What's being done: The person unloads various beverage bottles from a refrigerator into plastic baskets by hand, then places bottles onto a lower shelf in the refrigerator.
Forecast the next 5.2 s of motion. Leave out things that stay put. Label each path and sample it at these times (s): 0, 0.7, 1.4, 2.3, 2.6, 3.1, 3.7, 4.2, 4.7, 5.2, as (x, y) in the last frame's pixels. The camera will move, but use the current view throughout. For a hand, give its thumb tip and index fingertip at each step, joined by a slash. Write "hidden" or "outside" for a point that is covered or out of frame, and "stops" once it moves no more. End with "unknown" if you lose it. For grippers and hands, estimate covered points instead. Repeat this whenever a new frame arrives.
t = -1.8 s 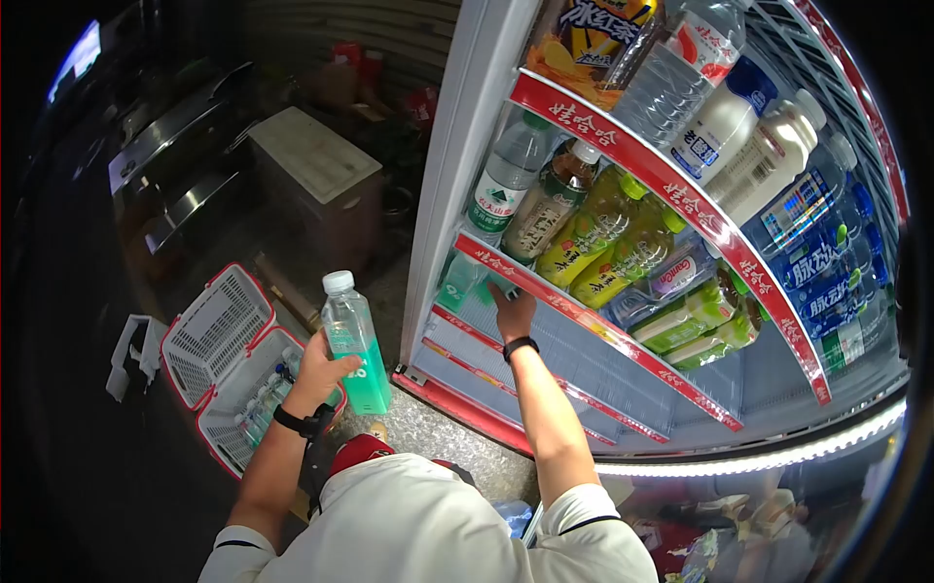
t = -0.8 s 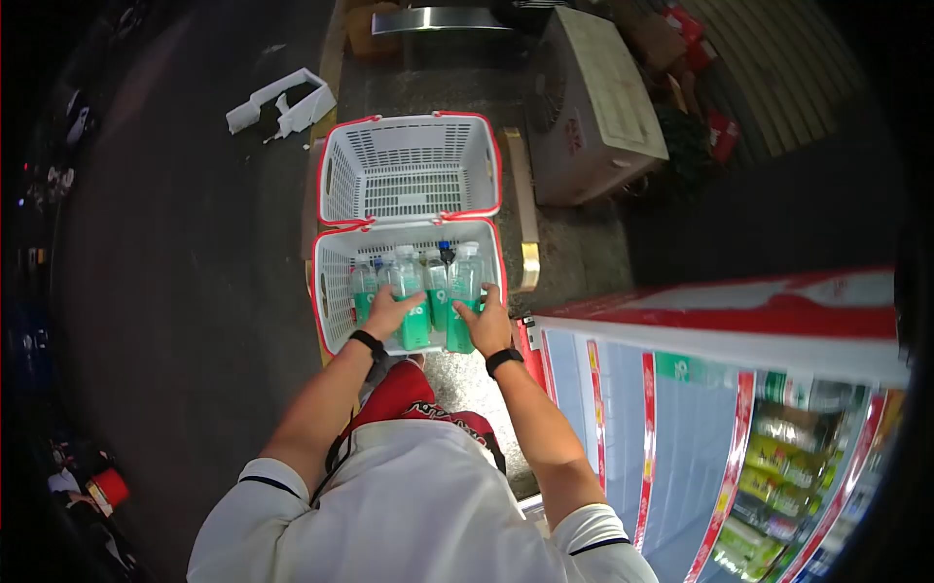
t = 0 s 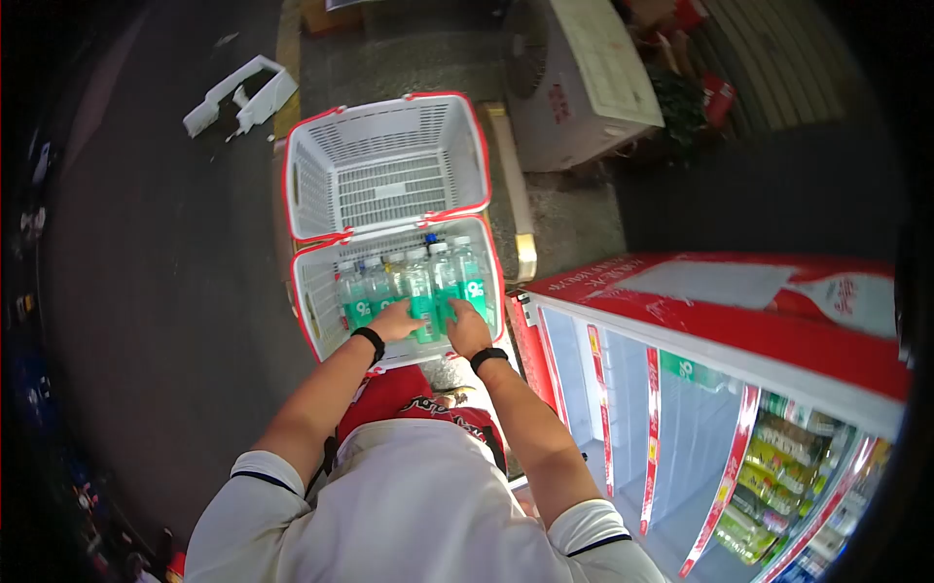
clear bottle with teal label: (692, 372) (692, 372) (676, 429) (326, 353) (340, 327) (355, 311) (362, 308) hidden hidden hidden
clear bottle with teal label: hidden hidden (732, 440) (685, 393) (583, 411) (381, 304) (384, 300) hidden hidden hidden
left hand: (424, 322)/(416, 314) (570, 380)/(573, 344) (641, 466)/(694, 429) (339, 383)/(320, 346) (352, 346)/(339, 324) (366, 317)/(345, 311) (365, 330)/(347, 310) (471, 380)/(466, 350) (612, 526)/(632, 510) (635, 567)/(662, 556)
right hand: (450, 319)/(451, 302) (697, 405)/(723, 409) (667, 454)/(706, 446) (674, 395)/(698, 390) (566, 418)/(610, 397) (370, 311)/(398, 294) (388, 343)/(396, 321) (494, 402)/(506, 390) (610, 520)/(621, 513) (735, 558)/(759, 545)

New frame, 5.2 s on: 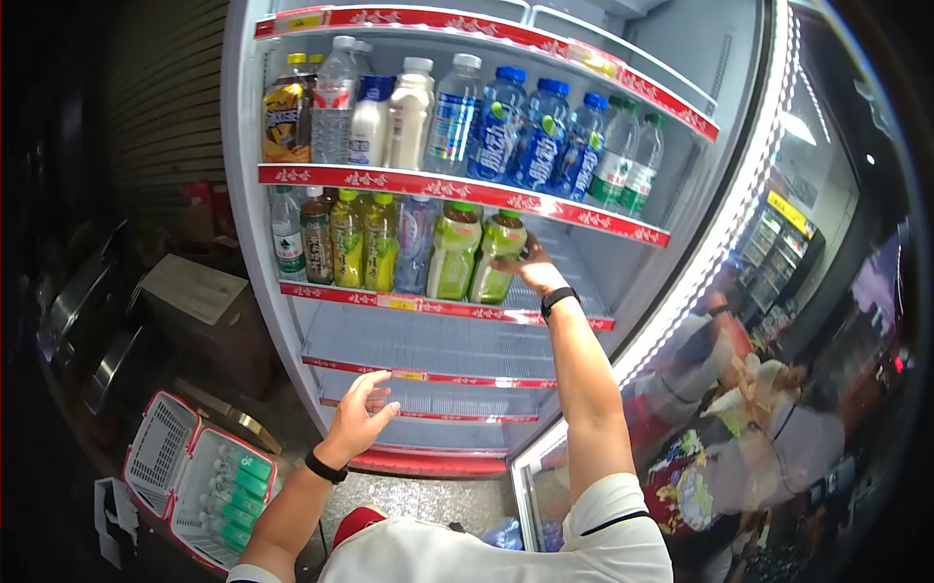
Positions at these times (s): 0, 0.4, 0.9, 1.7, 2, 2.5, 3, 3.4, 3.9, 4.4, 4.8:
large green tea bottle: (498, 258) (501, 273) (353, 358) (160, 489) (173, 535) (226, 546) (223, 544) stops
large green tea bottle: (454, 252) (454, 252) (454, 252) (463, 301) (331, 400) (221, 496) (212, 520) (214, 521) stops
left hand: (396, 407)/(389, 376) (408, 387)/(393, 341) (366, 396)/(356, 353) (141, 510)/(147, 484) (158, 534)/(163, 528) (207, 534)/(214, 548) (217, 539)/(211, 548) (219, 542)/(208, 537) (223, 537)/(214, 536) (214, 479)/(198, 468) (289, 433)/(273, 412)
right hand: (493, 265)/(511, 230) (488, 289)/(513, 252) (460, 258)/(484, 234) (433, 326)/(474, 294) (325, 422)/(332, 383) (210, 501)/(217, 482) (210, 528)/(209, 506) (223, 537)/(207, 507) (231, 535)/(215, 505) (256, 471)/(260, 457) (401, 291)/(419, 275)

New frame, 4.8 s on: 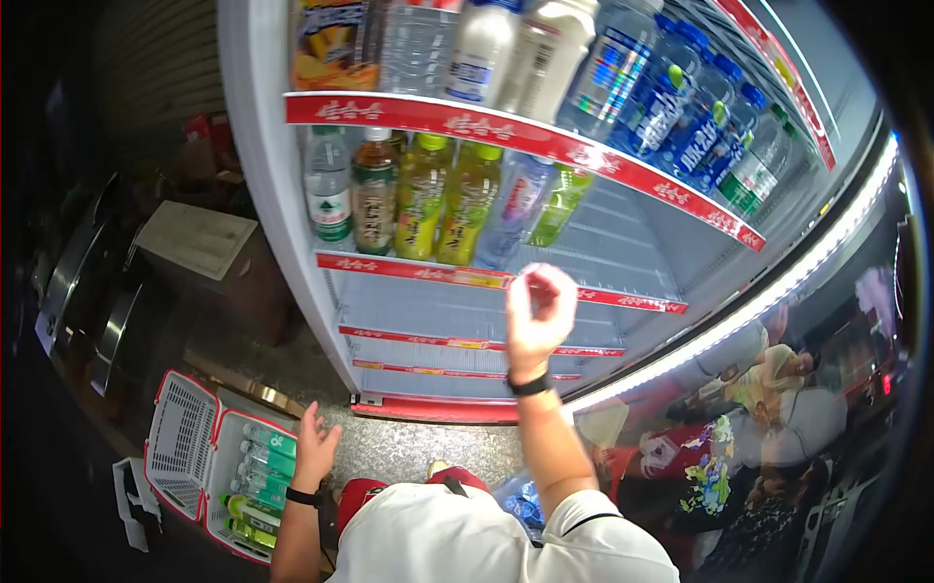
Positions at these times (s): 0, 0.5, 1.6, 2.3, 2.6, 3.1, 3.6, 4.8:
large green tea bottle: (560, 206) (559, 207) (261, 481) (257, 490) stops
left hand: (337, 429)/(314, 404) (397, 425)/(374, 399) (291, 523)/(266, 514) (277, 525)/(260, 516) (281, 492)/(270, 482) (367, 436)/(361, 414) (336, 465)/(322, 447) (402, 415)/(396, 380)
right hand: (509, 286)/(537, 267) (560, 208)/(575, 186) (253, 485)/(251, 462) (275, 491)/(269, 470) (288, 471)/(290, 459) (408, 361)/(419, 334) (376, 381)/(375, 364) (506, 249)/(544, 212)

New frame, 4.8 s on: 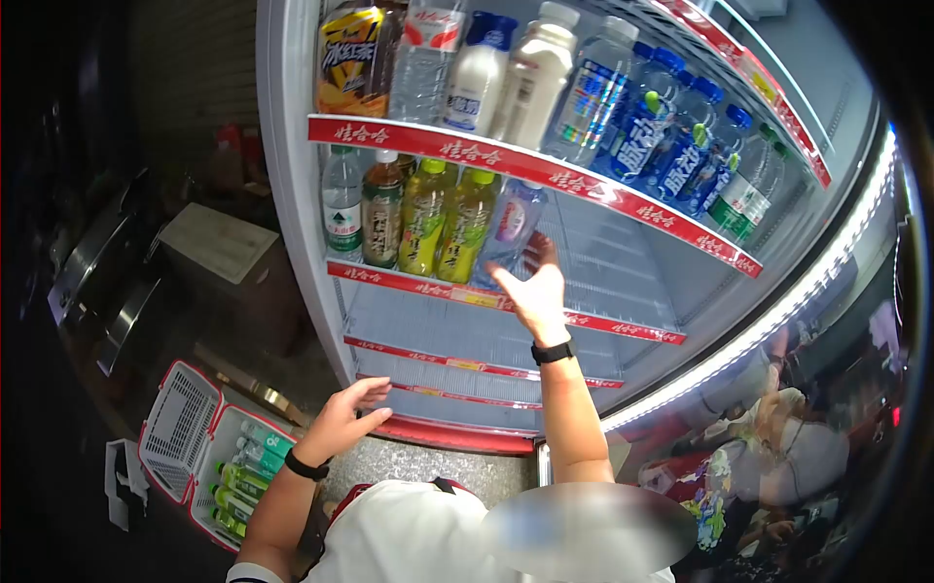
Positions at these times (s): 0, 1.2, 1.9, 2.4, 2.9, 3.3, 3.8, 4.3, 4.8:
bluish water bottle with pink label: (509, 233) (284, 416) (242, 481) (251, 457) (247, 457) (247, 457) (247, 457) (247, 457) hidden
bluish water bottle with pink label: hidden (531, 231) (302, 413) (254, 437) (250, 437) (250, 437) (250, 437) (250, 437) hidden
white basket with red rim: (178, 430) (178, 430) (178, 430) (178, 430) (178, 430) (178, 430) (182, 435) (128, 408) (188, 458)
left hand: (388, 415)/(387, 383) (270, 422)/(266, 393) (235, 470)/(230, 469) (247, 447)/(242, 462) (230, 506)/(228, 506) (235, 547)/(230, 553) (258, 551)/(256, 559) (228, 550)/(234, 558) (198, 529)/(210, 524)
right hand: (496, 266)/(535, 235) (524, 222)/(546, 203) (306, 427)/(305, 395) (247, 444)/(256, 421) (262, 442)/(259, 426) (234, 403)/(236, 390) (220, 393)/(228, 390) (187, 357)/(189, 358) (254, 412)/(258, 413)

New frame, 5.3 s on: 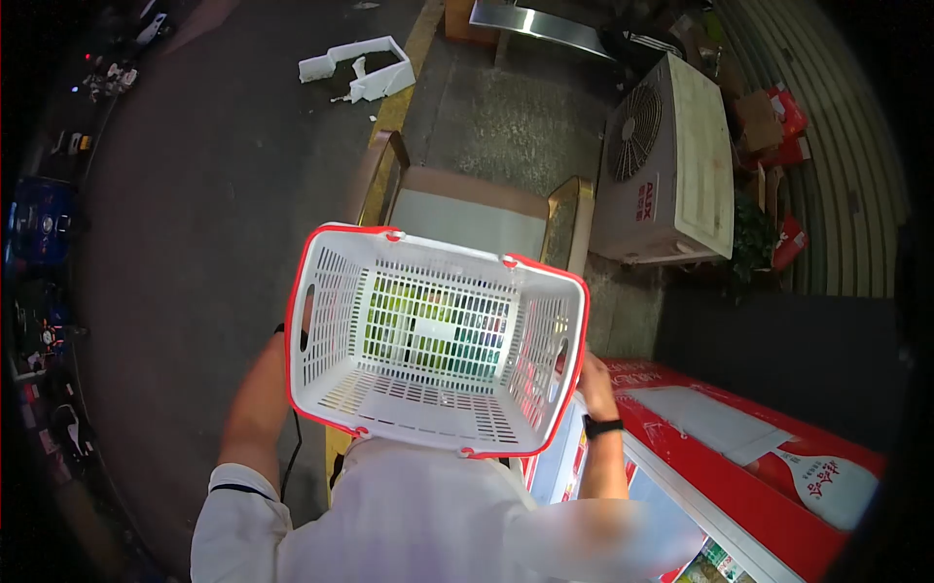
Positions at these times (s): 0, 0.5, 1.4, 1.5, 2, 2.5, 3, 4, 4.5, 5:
white basket with red rim: (436, 340) (437, 326) (457, 314) (460, 313) (466, 290) (466, 293) (462, 307) (424, 340) (432, 338) (437, 350)
white basket with red rim: (433, 332) (436, 330) (453, 308) (455, 305) (463, 296) (459, 297) (470, 203) stops
left hand: (333, 289)/(346, 295) (341, 286)/(350, 290) (361, 285)/(369, 285) (365, 286)/(372, 284) (377, 278)/(383, 275) (374, 273)/(381, 272) (369, 273)/(377, 272) (317, 295)/(345, 300) (320, 299)/(332, 303) (348, 359)/(329, 331)
right hand: (582, 348)/(565, 353) (529, 300)/(522, 305) (549, 307)/(539, 308) (552, 305)/(541, 307) (561, 306)/(549, 306) (564, 312)/(549, 311) (564, 325)/(548, 323) (558, 348)/(528, 352) (520, 373)/(524, 366) (510, 413)/(529, 404)

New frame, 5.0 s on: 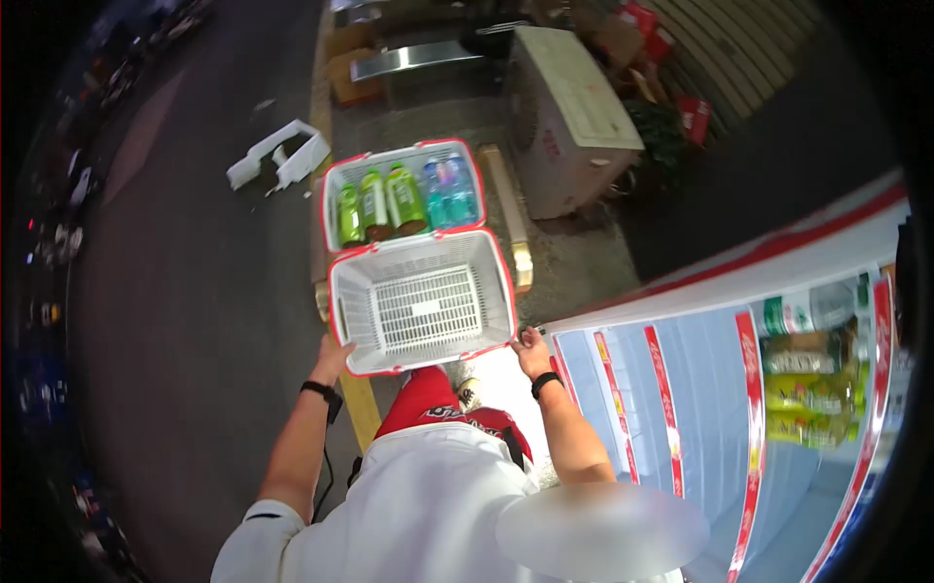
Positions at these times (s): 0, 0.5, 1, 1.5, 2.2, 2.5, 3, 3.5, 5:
yellow-green tea bottle: (810, 429) (810, 429) (810, 429) (810, 429) (810, 429) (802, 432) (754, 450) (636, 455) (385, 303)
yellow-green tea bottle: hidden hidden (802, 406) (802, 406) (802, 406) (802, 406) (802, 406) (808, 413) (407, 306)
left hand: (355, 341)/(334, 332) (433, 292)/(426, 258) (637, 456)/(657, 421) (673, 502)/(699, 471) (690, 500)/(719, 468) (697, 505)/(729, 474) (730, 494)/(760, 462) (627, 493)/(647, 442) (398, 315)/(376, 306)
right hand: (515, 342)/(528, 328) (560, 402)/(568, 399) (630, 491)/(640, 483) (693, 545)/(712, 534) (793, 475)/(811, 466) (792, 442)/(809, 441) (768, 514)/(805, 486) (802, 424)/(817, 422) (402, 306)/(419, 299)

